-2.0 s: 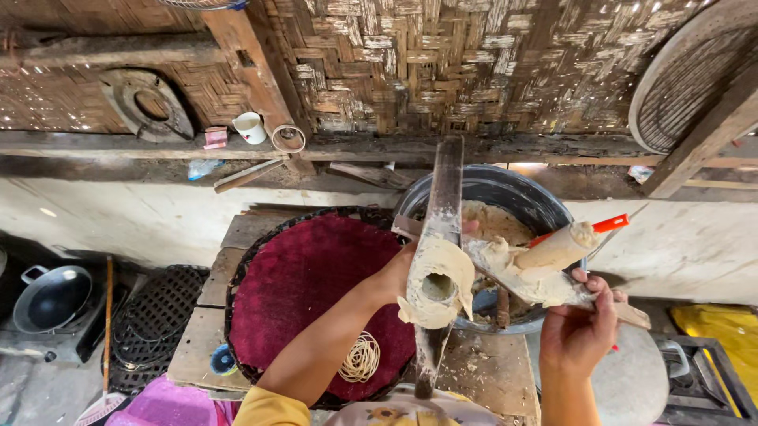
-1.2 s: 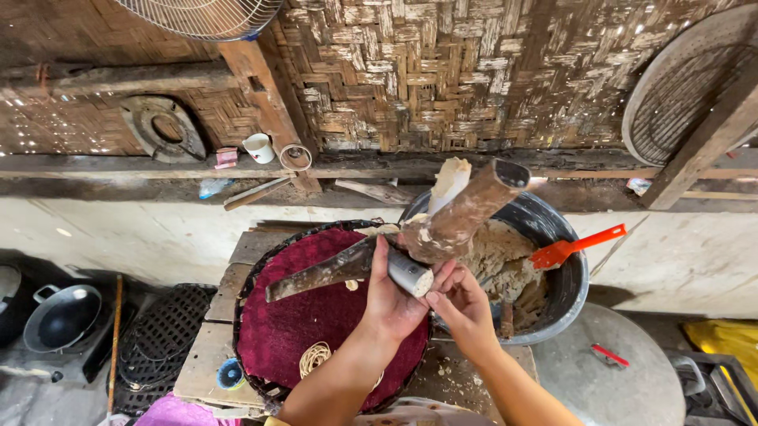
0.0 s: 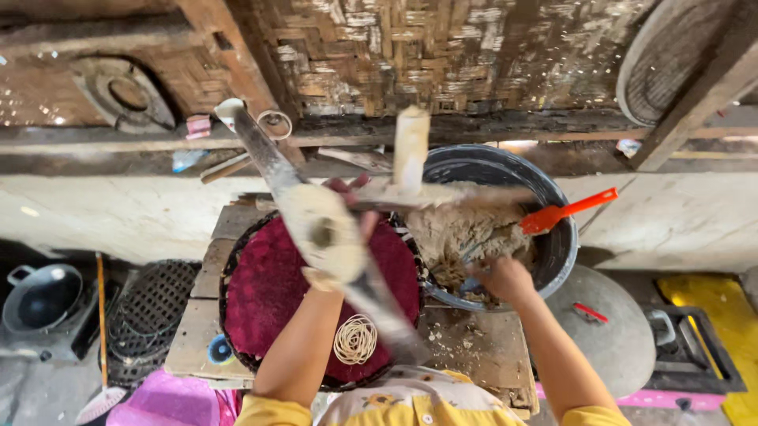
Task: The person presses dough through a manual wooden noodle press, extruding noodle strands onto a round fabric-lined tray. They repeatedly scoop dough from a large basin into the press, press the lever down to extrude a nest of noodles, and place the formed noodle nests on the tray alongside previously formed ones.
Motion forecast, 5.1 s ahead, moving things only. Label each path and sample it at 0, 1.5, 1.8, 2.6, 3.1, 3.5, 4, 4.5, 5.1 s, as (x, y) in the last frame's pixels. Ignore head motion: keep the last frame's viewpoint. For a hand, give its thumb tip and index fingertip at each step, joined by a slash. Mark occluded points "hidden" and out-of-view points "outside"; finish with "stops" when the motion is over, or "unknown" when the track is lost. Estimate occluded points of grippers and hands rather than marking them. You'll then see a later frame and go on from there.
wooden press handle with metal barrel: (322, 233) (244, 272) (257, 277) (282, 267) (289, 280) (400, 265) (462, 262) (475, 274) (467, 245)
wooden press handle with white plunger: (415, 189) (349, 247) (358, 253) (374, 255) (380, 269) (435, 276) (445, 295) (456, 316) (439, 225)
wooden dough spatula: (483, 266) (527, 238) (529, 239) (528, 234) (519, 255) (554, 216) (545, 250) (584, 267) (598, 257)
left hand: (361, 217)/(350, 189) (317, 276)/(297, 252) (326, 281)/(305, 253) (343, 286)/(330, 259) (349, 291)/(337, 256) (418, 261)/(409, 233) (458, 272)/(457, 240) (472, 273)/(469, 240) (470, 247)/(460, 216)
right hand: (471, 264)/(478, 261) (532, 239)/(536, 245) (536, 238)/(538, 244) (543, 240)/(544, 239) (503, 268)/(503, 263) (589, 241)/(577, 230) (618, 262)/(591, 232) (556, 280)/(528, 241) (652, 281)/(620, 237)

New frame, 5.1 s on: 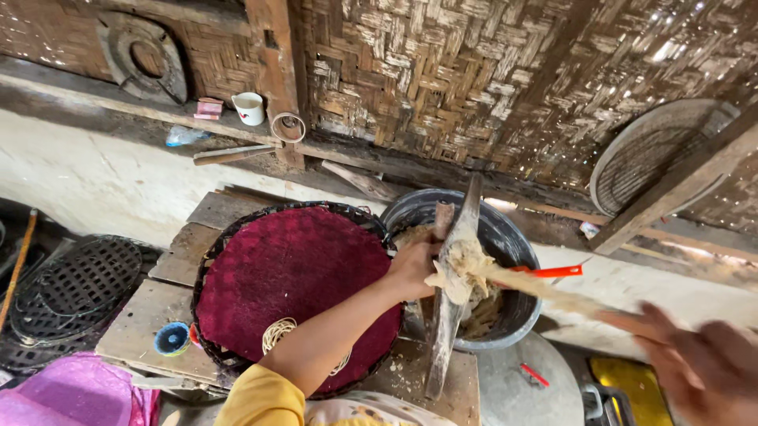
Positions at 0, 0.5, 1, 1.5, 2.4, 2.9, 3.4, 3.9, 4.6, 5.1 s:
wooden press handle with metal barrel: (457, 278) (478, 300) (453, 254) (472, 270) (450, 267) (464, 288) (467, 292) (475, 277) (439, 239) (437, 250)
wooden press handle with white plunger: (436, 254) (442, 338) (477, 291) (454, 234) (454, 312) (458, 250) (449, 283) (461, 229) (454, 288) (451, 298)
wooden dough spatula: (574, 303) (581, 319) (536, 276) (533, 274) (514, 303) (532, 314) (589, 309) (492, 277) (492, 311) (511, 272)
left hand: (460, 280)/(455, 251) (471, 310)/(467, 276) (464, 253)/(461, 233) (467, 270)/(463, 247) (466, 267)/(460, 247) (466, 291)/(465, 271) (467, 294)/(465, 273) (466, 262)/(465, 242) (452, 240)/(447, 220) (452, 237)/(462, 237)
right hand: (614, 330)/(596, 288) (548, 320)/(536, 282) (555, 326)/(555, 311) (561, 319)/(573, 308) (542, 334)/(552, 322) (587, 354)/(577, 331) (540, 315)/(522, 277) (515, 319)/(515, 302) (520, 341)/(521, 329) (527, 310)/(526, 299)

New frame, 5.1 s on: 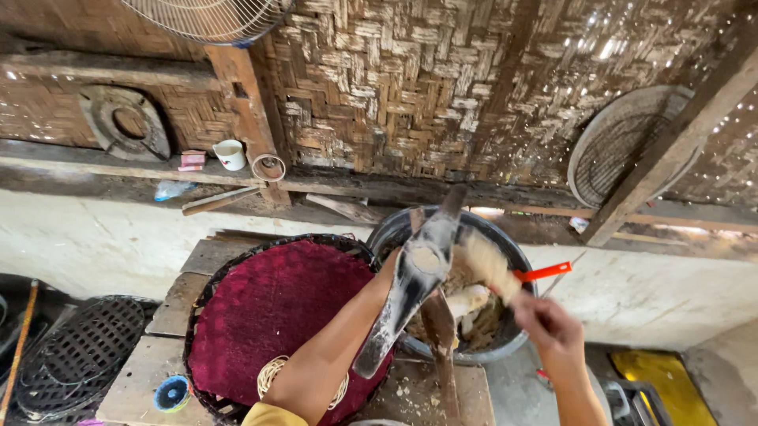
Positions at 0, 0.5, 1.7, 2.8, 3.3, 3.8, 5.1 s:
wooden press handle with metal barrel: (420, 266) (358, 239) (349, 320) outside outside outside (247, 338)
wooden press handle with white plunger: (441, 314) (385, 326) (399, 292) (191, 360) (156, 422) (188, 373) (261, 303)
wooden dough spatula: (500, 278) (469, 298) (434, 331) (482, 335) stops
left hand: (433, 252)/(443, 250) (338, 272)/(364, 272) (369, 313)/(375, 289) (97, 422)/(77, 405) outside outside/(52, 424) (263, 352)/(250, 315)
right hand: (519, 315)/(516, 304) (503, 325)/(498, 310) (460, 377)/(453, 368) (412, 355)/(413, 327) (420, 408)/(402, 396) (443, 396)/(434, 395) (301, 386)/(271, 329)

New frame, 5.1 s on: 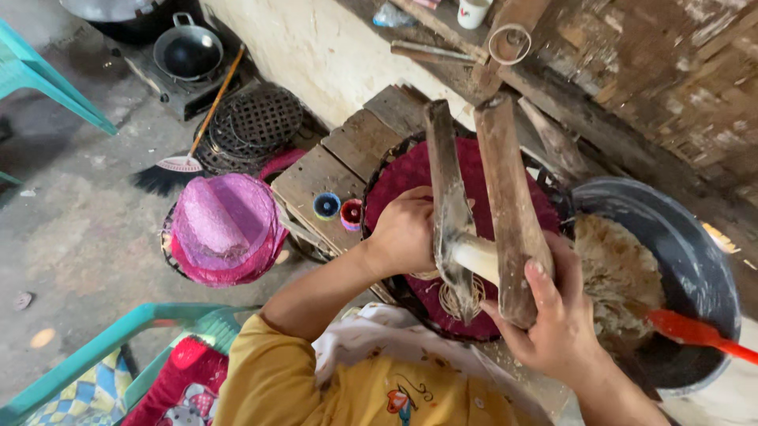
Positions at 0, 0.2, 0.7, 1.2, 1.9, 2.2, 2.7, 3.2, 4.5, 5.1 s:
wooden press handle with metal barrel: (450, 225) (429, 229) (337, 279) (356, 275) hidden hidden hidden (378, 270) (472, 264) (460, 245)
wooden press handle with white plunger: (512, 213) (471, 200) (294, 232) (317, 240) (326, 239) (328, 238) (363, 231) (396, 230) (550, 244) (507, 237)
small loose noodle nest: hidden hidden (423, 259) (421, 262) (421, 254) (435, 249) (426, 246) (441, 250) hidden hidden
left hand: (455, 246)/(468, 208) (438, 253)/(442, 219) (345, 255)/(343, 219) (365, 261)/(363, 222) (367, 259)/(368, 219) (368, 260)/(368, 220) (385, 273)/(394, 234) (403, 260)/(407, 219) (424, 142)/(495, 64) (377, 96)/(439, 77)
right hand: (486, 305)/(534, 256) (465, 306)/(499, 230) (421, 272)/(435, 232) (424, 266)/(412, 235) (430, 260)/(427, 231) (434, 264)/(432, 230) (414, 258)/(419, 222) (446, 270)/(437, 231) (602, 330)/(495, 303) (552, 285)/(514, 285)

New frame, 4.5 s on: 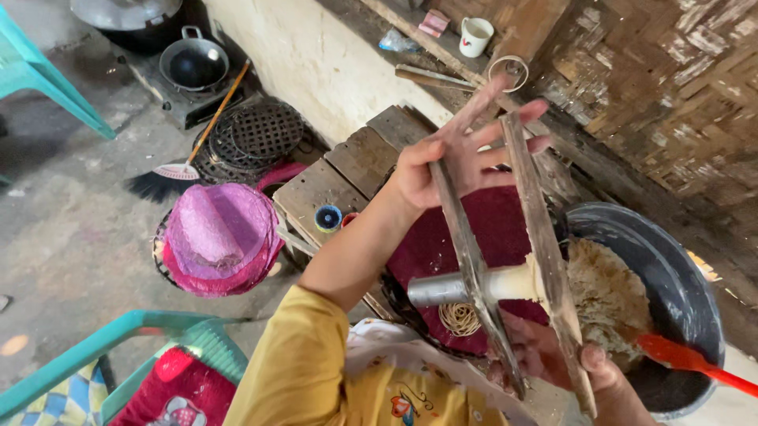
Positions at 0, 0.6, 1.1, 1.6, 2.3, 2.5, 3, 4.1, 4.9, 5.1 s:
wooden press handle with metal barrel: (471, 278) (457, 260) (467, 275) (448, 271) (491, 251) (493, 263) (487, 241) (538, 267) (533, 283) (526, 256)
wooden press handle with white plunger: (547, 260) (503, 254) (509, 278) (494, 283) (531, 248) (528, 261) (536, 264) (581, 278) (576, 311) (575, 298)
left hand: (433, 157)/(499, 90) (384, 113)/(444, 99) (377, 126)/(431, 104) (378, 142)/(427, 128) (442, 98)/(487, 90) (447, 111)/(484, 105) (444, 113)/(481, 107) (503, 100)/(569, 105) (511, 143)/(561, 148) (504, 130)/(556, 132)
right hand: (595, 347)/(490, 319) (545, 304)/(507, 304) (558, 347)/(530, 328) (539, 353)/(513, 340) (561, 304)/(536, 305) (560, 314)/(539, 319) (567, 329)/(562, 330) (623, 354)/(580, 359) (610, 375)/(600, 396) (607, 363)/(596, 379)

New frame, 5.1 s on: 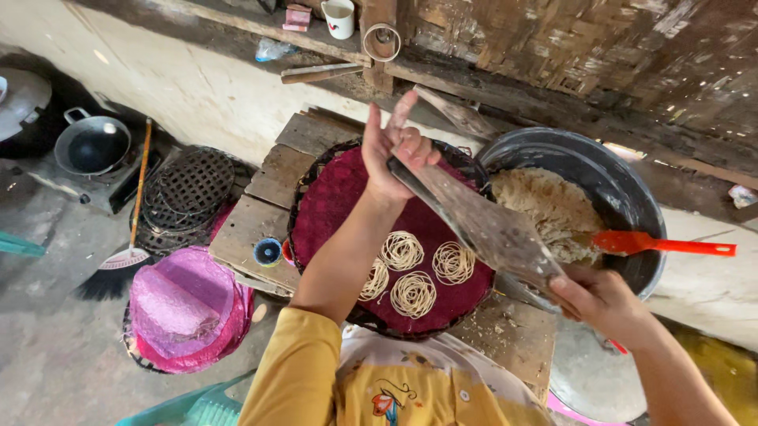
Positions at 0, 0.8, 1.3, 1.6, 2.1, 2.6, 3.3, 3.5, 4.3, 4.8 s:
wooden press handle with metal barrel: (444, 215) (471, 249) (495, 235) (396, 213) (335, 230) (335, 228) (350, 243) (356, 243) (361, 227) (388, 186)
wooden press handle with white plunger: (500, 237) (510, 258) (535, 229) (425, 200) (356, 211) (362, 213) (373, 224) (379, 223) (388, 213) (413, 174)
left hand: (371, 106)/(415, 90) (452, 184)/(470, 197) (381, 114)/(441, 118) (269, 85)/(338, 55) (199, 153)/(245, 116) (183, 146)/(235, 113) (228, 156)/(273, 148) (260, 149)/(309, 141) (344, 221)/(350, 224) (400, 209)/(386, 161)
right hand: (555, 281)/(554, 299) (564, 307)/(547, 320) (603, 291)/(552, 296) (490, 231)/(473, 271) (416, 221)/(422, 246) (433, 229)/(434, 245) (440, 248)/(444, 263) (442, 249)/(442, 267) (436, 246)/(429, 252) (460, 229)/(450, 243)

